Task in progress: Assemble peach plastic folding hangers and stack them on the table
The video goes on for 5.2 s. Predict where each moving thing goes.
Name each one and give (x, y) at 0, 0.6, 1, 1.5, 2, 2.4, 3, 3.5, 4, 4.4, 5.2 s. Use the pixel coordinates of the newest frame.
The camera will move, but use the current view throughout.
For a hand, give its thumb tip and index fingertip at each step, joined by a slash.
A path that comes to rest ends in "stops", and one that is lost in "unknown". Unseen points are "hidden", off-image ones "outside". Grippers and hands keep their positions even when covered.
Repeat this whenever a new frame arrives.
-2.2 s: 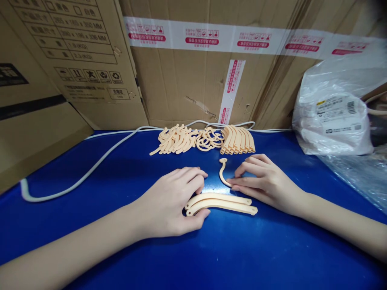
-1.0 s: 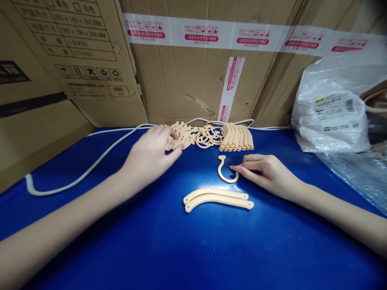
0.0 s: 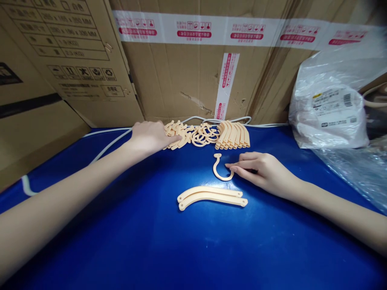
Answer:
small wavy peach hanger clip: hidden hidden (171, 124) (183, 121) (190, 162) (185, 165) (187, 163) (184, 162) (185, 162) (186, 165) (187, 166)
small wavy peach hanger clip: hidden hidden hidden (186, 122) (193, 163) (187, 159) (188, 160) (182, 158) (193, 167) (192, 162) (193, 161)
left hand: (182, 136)/(162, 136) (173, 136)/(165, 142) (168, 131)/(163, 132) (169, 131)/(166, 132) (170, 161)/(170, 167) (168, 165)/(178, 161) (167, 162)/(172, 163) (165, 164)/(181, 152) (166, 164)/(180, 160) (171, 167)/(180, 163) (178, 168)/(185, 168)
right hand: (233, 169)/(227, 173) (233, 169)/(227, 172) (233, 170)/(227, 172) (233, 169)/(227, 172) (232, 169)/(227, 172) (231, 168)/(227, 173) (226, 170)/(220, 165) (201, 164)/(199, 161) (202, 165)/(200, 163) (201, 170)/(203, 169) (201, 169)/(203, 170)

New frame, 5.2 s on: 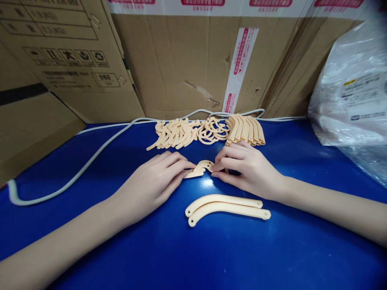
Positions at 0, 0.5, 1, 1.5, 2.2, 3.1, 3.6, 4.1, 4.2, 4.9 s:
peach plastic hanger hook: (227, 170) hidden hidden hidden hidden (227, 173) (229, 152) (223, 144) (224, 144) (219, 158)
long curved peach hanger arm: (228, 208) (228, 208) (228, 208) (228, 208) (228, 208) (228, 208) (225, 208) (232, 216) (237, 215) (164, 190)
left hand: (186, 173)/(194, 171) (189, 181)/(200, 173) (191, 185)/(202, 172) (191, 183)/(198, 174) (190, 182)/(196, 175) (201, 215)/(194, 216) (199, 209)/(197, 210) (201, 209)/(200, 211) (202, 208)/(200, 210) (169, 147)/(179, 161)
right hand: (213, 173)/(215, 174) (214, 171)/(216, 173) (218, 168)/(213, 172) (219, 172)/(214, 176) (218, 172)/(211, 173) (229, 162)/(230, 167) (219, 170)/(218, 172) (213, 169)/(218, 172) (214, 169)/(218, 173) (210, 185)/(213, 186)

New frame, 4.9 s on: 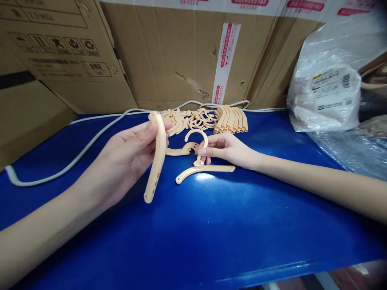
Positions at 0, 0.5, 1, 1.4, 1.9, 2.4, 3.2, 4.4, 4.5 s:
peach plastic hanger hook: (204, 138) (206, 134) (211, 128) (208, 130) (207, 131) (205, 134) (211, 129) (207, 136) (208, 136)
long curved peach hanger arm: (160, 157) (175, 164) (183, 157) (184, 157) (184, 157) (187, 160) (179, 151) (187, 159) (187, 159)
left hand: (162, 122)/(171, 134) (182, 165)/(174, 170) (185, 162)/(184, 163) (185, 164)/(184, 164) (186, 164)/(186, 159) (184, 167)/(190, 159) (179, 153)/(183, 153) (184, 166)/(190, 154) (183, 166)/(189, 155)
right hand: (196, 156)/(199, 158) (199, 150)/(199, 146) (202, 140)/(203, 140) (200, 144)/(204, 136) (200, 145)/(202, 135) (200, 150)/(201, 139) (202, 141)/(202, 122) (201, 147)/(195, 128) (202, 147)/(195, 128)

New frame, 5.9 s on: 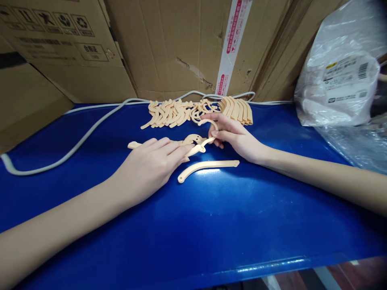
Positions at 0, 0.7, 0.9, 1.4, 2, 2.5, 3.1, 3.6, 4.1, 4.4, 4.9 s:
peach plastic hanger hook: (215, 126) (190, 113) (188, 120) (186, 122) (197, 131) (189, 127) (191, 127) (192, 128) (193, 129) (193, 127) (194, 134)
long curved peach hanger arm: (190, 152) (169, 162) (158, 172) (155, 174) (158, 182) (154, 183) (156, 178) (154, 178) (156, 176) (157, 175) (155, 184)
long curved peach hanger arm: (208, 164) (208, 164) (196, 168) (202, 149) (202, 158) (195, 160) (200, 155) (199, 156) (201, 155) (201, 154) (200, 157)
left hand: (186, 158)/(191, 148) (190, 152)/(185, 149) (188, 145)/(183, 151) (185, 144)/(187, 146) (194, 154)/(195, 153) (191, 154)/(185, 157) (190, 149)/(191, 151) (189, 149)/(192, 150) (189, 147)/(194, 151) (192, 147)/(197, 151) (193, 156)/(192, 151)
right hand: (213, 136)/(201, 121) (200, 167)/(201, 156) (200, 171)/(197, 166) (207, 151)/(198, 151) (201, 164)/(200, 158) (200, 165)/(197, 158) (200, 161)/(199, 156) (200, 161)/(200, 156) (202, 159)/(202, 157) (202, 158)/(204, 156) (201, 162)/(204, 157)

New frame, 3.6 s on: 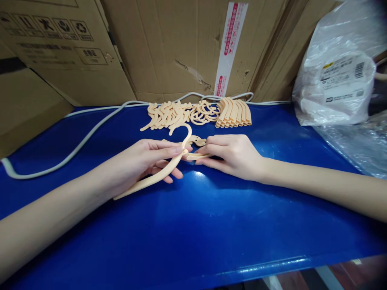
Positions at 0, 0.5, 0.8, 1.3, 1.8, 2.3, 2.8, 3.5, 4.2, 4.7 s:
peach plastic hanger hook: (189, 130) (190, 130) (191, 129) (192, 136) (189, 132) (190, 132) (193, 131) (203, 136) (200, 134) (195, 131)
long curved peach hanger arm: (152, 180) (155, 178) (155, 177) (154, 186) (155, 185) (158, 182) (161, 180) (172, 164) (173, 161) (174, 161)
long curved peach hanger arm: (197, 157) (199, 156) (199, 155) (198, 158) (196, 160) (195, 160) (196, 159) (207, 155) (205, 143) (200, 129)
left hand: (186, 151)/(190, 151) (187, 149)/(192, 153) (189, 148)/(195, 153) (191, 157)/(190, 153) (192, 157)/(185, 156) (192, 157)/(188, 158) (193, 157)/(191, 157) (188, 166)/(188, 158) (189, 160)/(186, 156) (190, 161)/(184, 160)
right hand: (198, 163)/(198, 158) (199, 161)/(201, 158) (200, 159)/(202, 158) (198, 163)/(202, 158) (200, 166)/(200, 159) (201, 166)/(201, 161) (201, 164)/(203, 161) (195, 165)/(207, 158) (195, 155)/(203, 139) (199, 154)/(197, 147)

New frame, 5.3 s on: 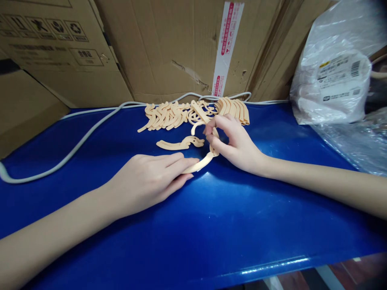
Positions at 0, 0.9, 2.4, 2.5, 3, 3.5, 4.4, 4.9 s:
peach plastic hanger hook: (206, 124) (208, 138) (209, 143) (210, 142) (213, 137) (216, 131) (206, 131) (205, 132)
long curved peach hanger arm: (193, 168) (208, 159) (210, 155) (210, 155) (194, 159) (197, 152) (192, 155) (196, 153)
long curved peach hanger arm: (204, 117) (206, 130) (200, 139) (200, 139) (205, 139) (221, 124) (212, 123) (210, 125)
small wavy peach hanger clip: (183, 144) (187, 140) (171, 145) (171, 145) (171, 145) (171, 144) (172, 139) (171, 152)
small wavy peach hanger clip: (187, 139) (191, 138) (177, 142) stops
left hand: (188, 174)/(195, 166) (187, 164)/(190, 144) (174, 157)/(164, 154) (174, 157)/(164, 154) (175, 157)/(166, 155) (171, 154)/(164, 155) (159, 147)/(165, 148) (167, 147)/(163, 160)
right hand: (211, 138)/(209, 139) (217, 138)/(210, 131) (197, 153)/(202, 149) (196, 158)/(204, 151) (195, 165)/(202, 158) (197, 158)/(203, 152) (197, 159)/(191, 150) (197, 159)/(188, 150)

